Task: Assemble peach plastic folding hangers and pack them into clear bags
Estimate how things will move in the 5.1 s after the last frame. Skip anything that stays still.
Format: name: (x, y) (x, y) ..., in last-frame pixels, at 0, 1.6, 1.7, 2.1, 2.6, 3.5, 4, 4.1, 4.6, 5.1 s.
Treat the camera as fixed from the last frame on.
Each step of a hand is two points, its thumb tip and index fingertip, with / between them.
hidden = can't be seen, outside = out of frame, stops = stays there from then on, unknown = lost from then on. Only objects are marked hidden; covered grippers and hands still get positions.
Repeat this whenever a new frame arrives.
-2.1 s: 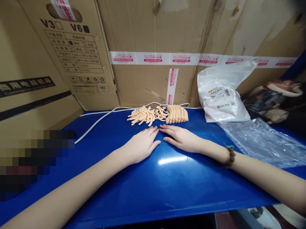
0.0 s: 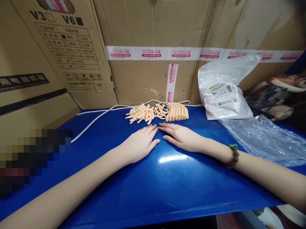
peach plastic hanger hook: hidden (161, 105) (161, 104) (160, 98) (161, 122) (159, 134) (156, 137) (156, 137) (157, 140) (157, 140)

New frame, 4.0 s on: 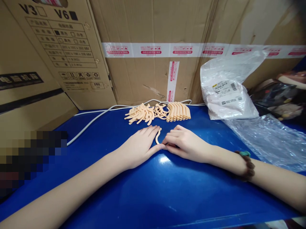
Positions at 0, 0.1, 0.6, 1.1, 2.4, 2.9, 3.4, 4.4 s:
peach plastic hanger hook: (157, 139) (157, 139) (158, 142) (158, 142) (156, 142) (165, 151) (165, 151) (164, 147)
peach plastic hanger arm: hidden hidden hidden (186, 112) (174, 113) (165, 123) (159, 122) (142, 130)
left hand: (165, 145)/(160, 129) (165, 146)/(160, 129) (165, 146)/(161, 130) (165, 146)/(161, 129) (165, 145)/(164, 130) (165, 144)/(166, 142) (149, 123)/(146, 125) (150, 120)/(149, 127)
right hand: (164, 146)/(164, 148) (165, 147)/(165, 149) (182, 114)/(179, 114) (185, 118)/(181, 110) (179, 117)/(173, 113) (173, 124)/(169, 121) (174, 126)/(170, 121) (168, 138)/(169, 139)

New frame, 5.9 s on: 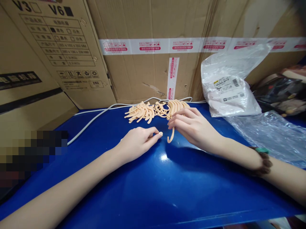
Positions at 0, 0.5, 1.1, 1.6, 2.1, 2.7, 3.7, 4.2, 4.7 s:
peach plastic hanger hook: (172, 135) (167, 119) (169, 122) (169, 122) (178, 114) (178, 115) (175, 117) (177, 118) (176, 120)
peach plastic hanger arm: (143, 137) (144, 138) (143, 132) (142, 133) (149, 136) (150, 136) (151, 137) stops
left hand: (162, 136)/(160, 139) (157, 140)/(159, 137) (155, 131)/(155, 132) (155, 131)/(155, 131) (163, 138)/(163, 138) (163, 137)/(166, 136) (165, 140)/(169, 137) (165, 139)/(168, 139) (164, 142)/(168, 140)
right hand: (175, 127)/(170, 130) (171, 128)/(170, 129) (171, 129)/(170, 120) (172, 129)/(170, 121) (174, 124)/(175, 122) (173, 125)/(174, 123) (172, 128)/(174, 125) stops

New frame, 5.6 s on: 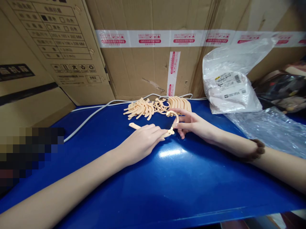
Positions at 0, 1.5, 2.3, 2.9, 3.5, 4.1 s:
peach plastic hanger arm: (150, 133) (150, 132) (151, 132) (151, 132) (144, 135) (142, 136)
left hand: (165, 138)/(169, 136) (166, 138)/(164, 137) (167, 140)/(165, 138) (167, 140)/(165, 137) (160, 135)/(160, 136) (158, 137)/(158, 140)
right hand: (173, 127)/(167, 112) (174, 127)/(166, 112) (174, 128)/(166, 113) (173, 128)/(166, 115) (170, 127)/(169, 112) (168, 130)/(166, 120)

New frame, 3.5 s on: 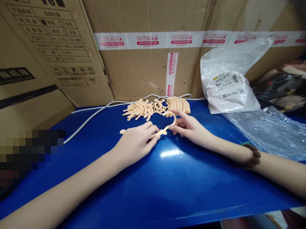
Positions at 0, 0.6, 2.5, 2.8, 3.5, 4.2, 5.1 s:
peach plastic hanger hook: (174, 116) (171, 121) (169, 124) (170, 124) (171, 124) (173, 121) (168, 115)
peach plastic hanger arm: (142, 135) (141, 137) (143, 141) (143, 141) (144, 142) (143, 141) (138, 138)
right hand: (168, 128)/(167, 113) (167, 131)/(165, 120) (170, 131)/(164, 124) (171, 131)/(165, 124) (172, 132)/(165, 124) (174, 130)/(170, 124) (172, 129)/(166, 120)

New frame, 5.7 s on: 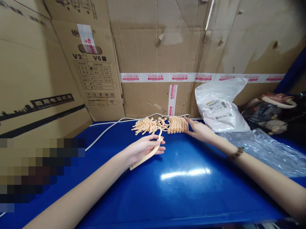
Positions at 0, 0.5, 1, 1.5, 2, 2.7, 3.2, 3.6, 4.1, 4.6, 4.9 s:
peach plastic hanger hook: (160, 130) (160, 132) (156, 133) (153, 127) (155, 127) (154, 128) (160, 130) (160, 134) (161, 134) (163, 132) (163, 132)
peach plastic hanger arm: (146, 157) (145, 158) (143, 156) (142, 151) (141, 153) (142, 158) (148, 158) (151, 165) (151, 166) (149, 163) (149, 162)
peach plastic hanger arm: (185, 125) (186, 125) (185, 126) (189, 112) (170, 132) (172, 144) (174, 144) (174, 146) (174, 147) (176, 150) (176, 150)
left hand: (162, 142)/(163, 139) (162, 143)/(164, 142) (159, 140)/(161, 140) (155, 130)/(157, 131) (157, 131)/(159, 134) (164, 139)/(163, 140) (162, 138)/(168, 138) (162, 141)/(167, 141) (163, 142)/(169, 142) (164, 143)/(169, 145) (166, 143)/(169, 146)
right hand: (185, 129)/(185, 118) (183, 131)/(182, 119) (185, 130)/(180, 121) (196, 122)/(185, 111) (184, 124)/(177, 122) (168, 145)/(167, 142) (171, 147)/(166, 143) (171, 149)/(166, 144) (171, 150)/(166, 146) (172, 153)/(168, 150) (171, 153)/(168, 151)

